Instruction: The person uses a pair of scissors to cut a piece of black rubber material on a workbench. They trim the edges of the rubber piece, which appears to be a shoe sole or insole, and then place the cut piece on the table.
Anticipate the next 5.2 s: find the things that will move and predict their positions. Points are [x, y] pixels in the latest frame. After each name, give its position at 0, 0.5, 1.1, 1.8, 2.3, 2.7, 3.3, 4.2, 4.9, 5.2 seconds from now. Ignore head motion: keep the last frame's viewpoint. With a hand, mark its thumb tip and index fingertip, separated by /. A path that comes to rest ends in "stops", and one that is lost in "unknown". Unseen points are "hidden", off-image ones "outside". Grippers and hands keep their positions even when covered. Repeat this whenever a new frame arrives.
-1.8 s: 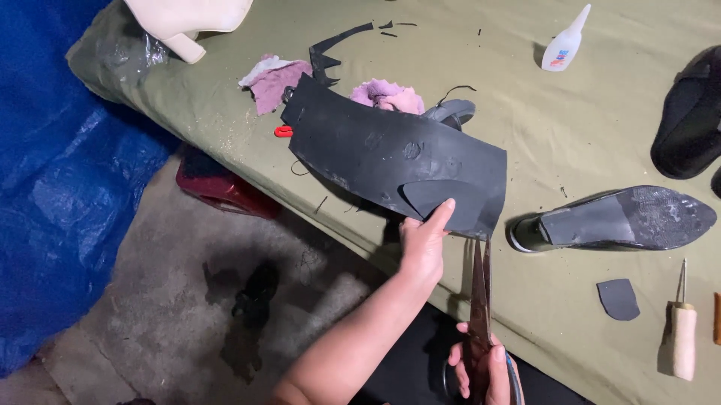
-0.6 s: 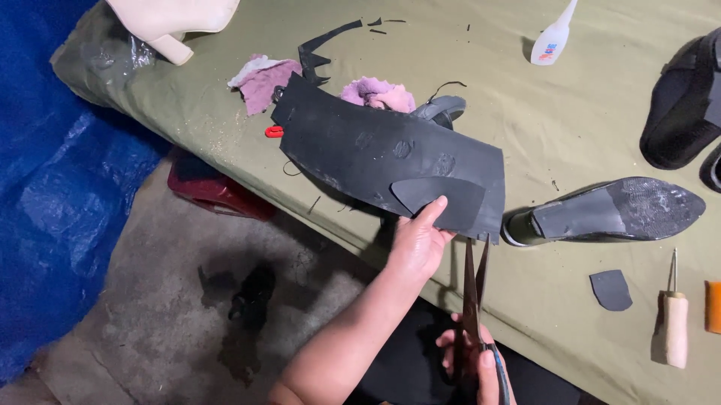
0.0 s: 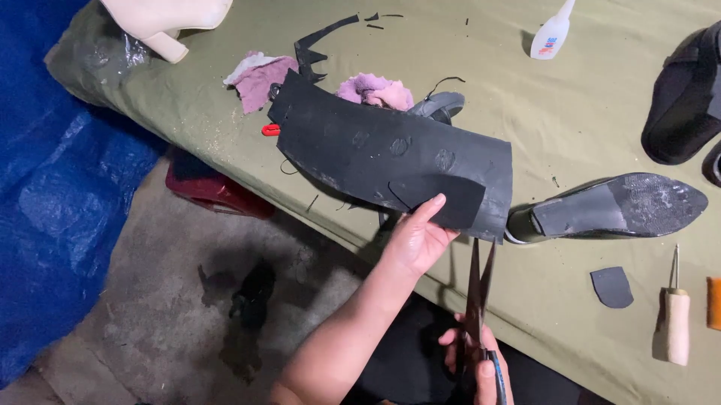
large metal scissors: [474, 328] [488, 321] [473, 336] [480, 318] [474, 316] stops
pointed black sole piece: [439, 196] [437, 199] [430, 204] [436, 203] [434, 206] [429, 207] [430, 207] [422, 201] stops
left hand: [444, 198]/[445, 183] [442, 200]/[451, 190] [433, 202]/[448, 191] [437, 206]/[439, 192] [427, 209]/[419, 217] [420, 222]/[391, 258] [412, 216]/[382, 229] [392, 199]/[382, 186] [411, 210]/[399, 193] [412, 215]/[382, 184]
right hand: [487, 363]/[458, 314] [493, 349]/[468, 316] [468, 371]/[463, 313] [479, 349]/[466, 311] [477, 342]/[460, 311] stops

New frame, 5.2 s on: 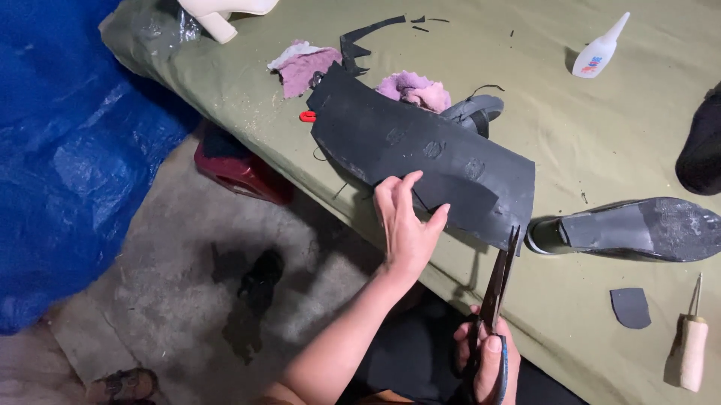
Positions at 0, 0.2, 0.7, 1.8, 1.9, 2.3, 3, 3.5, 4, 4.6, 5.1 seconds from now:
large metal scissors: [490, 314] [490, 315] [495, 320] [488, 314] [487, 312] [486, 312] [469, 317] [463, 281] [461, 271] stops
left hand: [443, 208]/[419, 175] [444, 210]/[386, 168] [441, 207]/[364, 194] [441, 206]/[422, 216] [439, 206]/[419, 219] [449, 207]/[429, 213] [459, 207]/[433, 209] [457, 207]/[431, 223] stops
right hand: [495, 337]/[474, 307] [496, 341]/[474, 309] [491, 348]/[478, 311] [494, 337]/[472, 309] [492, 336]/[472, 309] [490, 333]/[470, 308] [475, 345]/[454, 305] [458, 304]/[454, 272] [461, 296]/[446, 263] [462, 294]/[445, 261] [468, 297]/[440, 268]

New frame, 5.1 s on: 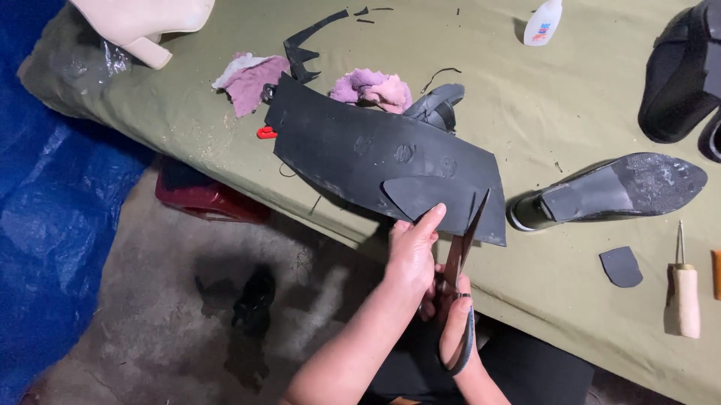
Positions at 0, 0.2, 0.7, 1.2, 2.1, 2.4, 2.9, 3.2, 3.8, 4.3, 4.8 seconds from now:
large metal scissors: [453, 275] [453, 275] [454, 274] [460, 267] [463, 259] [466, 260] [472, 245] [471, 244] [470, 249] [472, 254] [472, 247]
large black rubber sheet: [389, 160] [389, 160] [390, 159] [386, 162] [389, 162] [387, 161] [387, 161] [387, 161] [386, 159] [389, 158] [441, 130]
pointed black sole piece: [429, 200] [429, 200] [430, 200] [429, 202] [431, 202] [431, 202] [430, 202] [430, 202] [432, 203] [426, 201] [417, 160]
left hand: [438, 205]/[417, 228] [439, 205]/[417, 228] [440, 205]/[424, 228] [437, 207]/[418, 229] [439, 207]/[421, 222] [439, 206]/[421, 224] [439, 204]/[423, 234] [438, 207]/[419, 224] [440, 208]/[418, 227] [434, 210]/[427, 201] [420, 170]/[420, 157]
right hand: [468, 299]/[434, 269] [467, 298]/[433, 273] [463, 292]/[433, 281] [481, 284]/[439, 271] [481, 272]/[443, 266] [502, 276]/[443, 266] [509, 258]/[442, 250] [507, 257]/[448, 253] [493, 255]/[448, 260] [491, 267]/[451, 264] [501, 277]/[448, 253]

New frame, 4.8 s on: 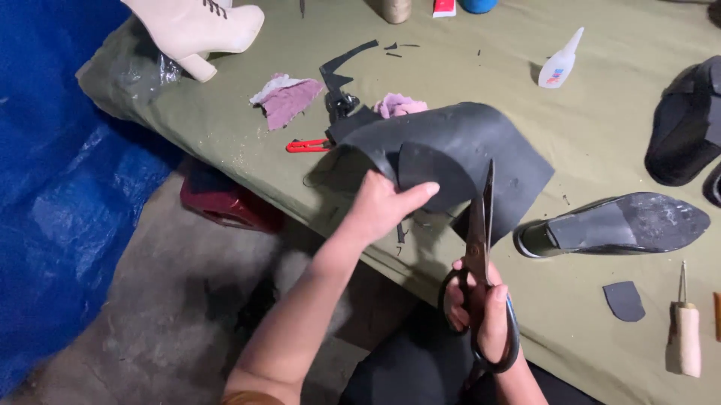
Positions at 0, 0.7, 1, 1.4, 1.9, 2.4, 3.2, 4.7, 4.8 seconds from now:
large metal scissors: [478, 259] [483, 266] [482, 290] [467, 295] [462, 296] [454, 288] [449, 282] [447, 280] [444, 277]
large black rubber sheet: [456, 152] [469, 133] [458, 167] [432, 172] [427, 172] [423, 174] [421, 174] [409, 171] [408, 171]
pointed black sole piece: [433, 177] [454, 169] [439, 195] [419, 207] [412, 211] [407, 212] [407, 214] [399, 215] [398, 214]
left hand: [435, 186]/[435, 175] [453, 183]/[457, 170] [435, 211]/[433, 201] [418, 223]/[412, 218] [411, 225]/[412, 215] [407, 226]/[407, 217] [406, 228]/[406, 221] [396, 230]/[399, 220] [395, 229]/[397, 219]
right hand: [503, 286]/[455, 264] [511, 290]/[459, 267] [511, 324]/[454, 289] [504, 318]/[444, 295] [507, 318]/[436, 300] [485, 310]/[437, 291] [471, 300]/[431, 289] [468, 294]/[434, 300] [466, 291]/[429, 298]

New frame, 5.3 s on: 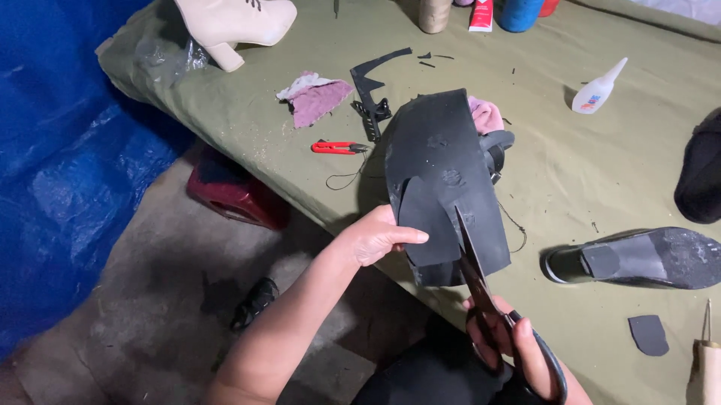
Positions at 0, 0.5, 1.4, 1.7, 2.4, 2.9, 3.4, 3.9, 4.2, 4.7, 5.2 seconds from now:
large metal scissors: [481, 296] [474, 286] [473, 283] [473, 284] [471, 285] [459, 266] [460, 266] [461, 264] [463, 267] [456, 258] [451, 251]
large black rubber sheet: [444, 182] [441, 180] [444, 181] [443, 183] [434, 184] [432, 180] stops
pointed black sole piece: [429, 224] [424, 223] [427, 225] [427, 224] [417, 228] [416, 228] [416, 230] [413, 231] stops
left hand: [426, 239]/[430, 227] [421, 238]/[427, 222] [424, 240]/[427, 225] [424, 240]/[429, 225] [414, 243]/[418, 232] [412, 244]/[414, 232] [414, 246]/[416, 234] [411, 247]/[416, 233] stops
right hand: [522, 318]/[458, 310] [507, 309]/[453, 295] [494, 295]/[454, 297] [491, 297]/[458, 306] [495, 296]/[460, 312] [481, 276]/[443, 290] [484, 272]/[445, 289] [477, 276]/[457, 295] [473, 278]/[459, 297] [478, 264]/[451, 292] [466, 258]/[460, 285]

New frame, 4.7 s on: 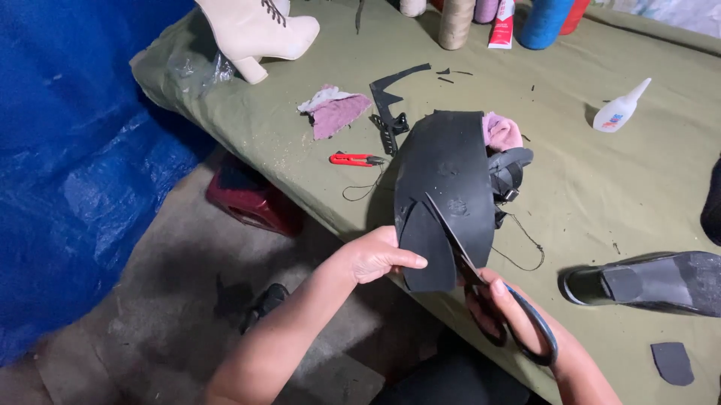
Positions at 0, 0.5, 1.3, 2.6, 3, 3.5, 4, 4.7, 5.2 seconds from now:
large metal scissors: [472, 273] [467, 266] [467, 271] [492, 303] [489, 331] [568, 340] [497, 295] [461, 315] [474, 309]
large black rubber sheet: [445, 195] [445, 194] [444, 195] [456, 205] [454, 212] [449, 215] [444, 220] [433, 220] [435, 219]
pointed black sole piece: [427, 249] [428, 248] [420, 249] [436, 270] [434, 269] [430, 267] [427, 280] [411, 282] [416, 282]
left hand: [424, 264]/[431, 250] [423, 263]/[429, 250] [415, 264]/[423, 251] [432, 284]/[437, 268] [425, 283]/[433, 256] [428, 285]/[438, 247] [429, 297]/[434, 264] [404, 251]/[403, 242] [406, 251]/[406, 239]
right hand: [494, 281]/[466, 308] [481, 275]/[475, 301] [472, 280]/[472, 304] [499, 324]/[474, 304] [512, 357]/[477, 334] [530, 362]/[527, 335] [455, 301]/[481, 285] [427, 313]/[458, 297] [437, 306]/[468, 293]

